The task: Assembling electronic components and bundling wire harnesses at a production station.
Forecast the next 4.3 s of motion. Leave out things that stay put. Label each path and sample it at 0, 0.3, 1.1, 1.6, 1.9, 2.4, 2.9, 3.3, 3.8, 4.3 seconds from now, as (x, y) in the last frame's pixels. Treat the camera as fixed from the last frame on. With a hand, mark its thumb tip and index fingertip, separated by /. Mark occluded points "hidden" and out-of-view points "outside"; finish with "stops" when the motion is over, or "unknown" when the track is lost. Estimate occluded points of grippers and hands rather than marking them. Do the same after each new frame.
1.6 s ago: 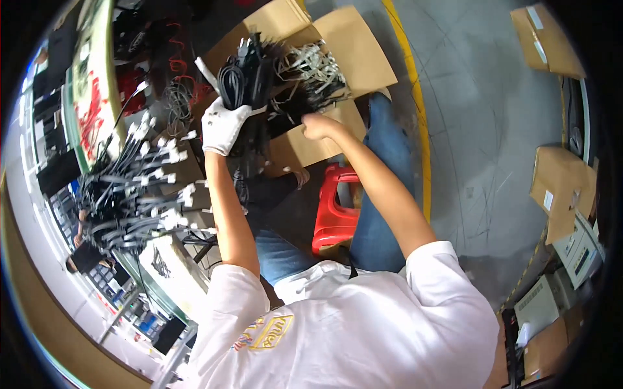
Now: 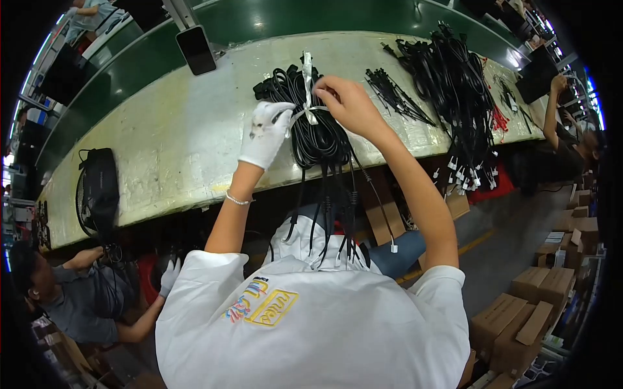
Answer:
bundle of black power cords: (313, 126) (314, 130) (314, 131) (316, 130) (309, 124) (315, 125) (451, 76) (492, 70) (482, 82) (472, 83)
white tie strip: (309, 107) (309, 112) (307, 105) (309, 105) (303, 109) (310, 109) (454, 53) (494, 70) (516, 57) (540, 159)
left hand: (290, 117)/(290, 109) (302, 123)/(297, 118) (304, 115)/(301, 107) (305, 111)/(302, 107) (289, 116)/(288, 114) (288, 125)/(297, 115) (452, 70)/(442, 66) (500, 82)/(481, 66) (499, 99)/(497, 83) (496, 92)/(486, 77)
right hand: (319, 92)/(316, 89) (308, 105)/(311, 104) (304, 94)/(306, 92) (303, 86)/(307, 90) (316, 77)/(314, 70) (330, 109)/(321, 120) (478, 66)/(464, 73) (498, 63)/(489, 60) (533, 60)/(528, 58) (560, 171)/(560, 171)

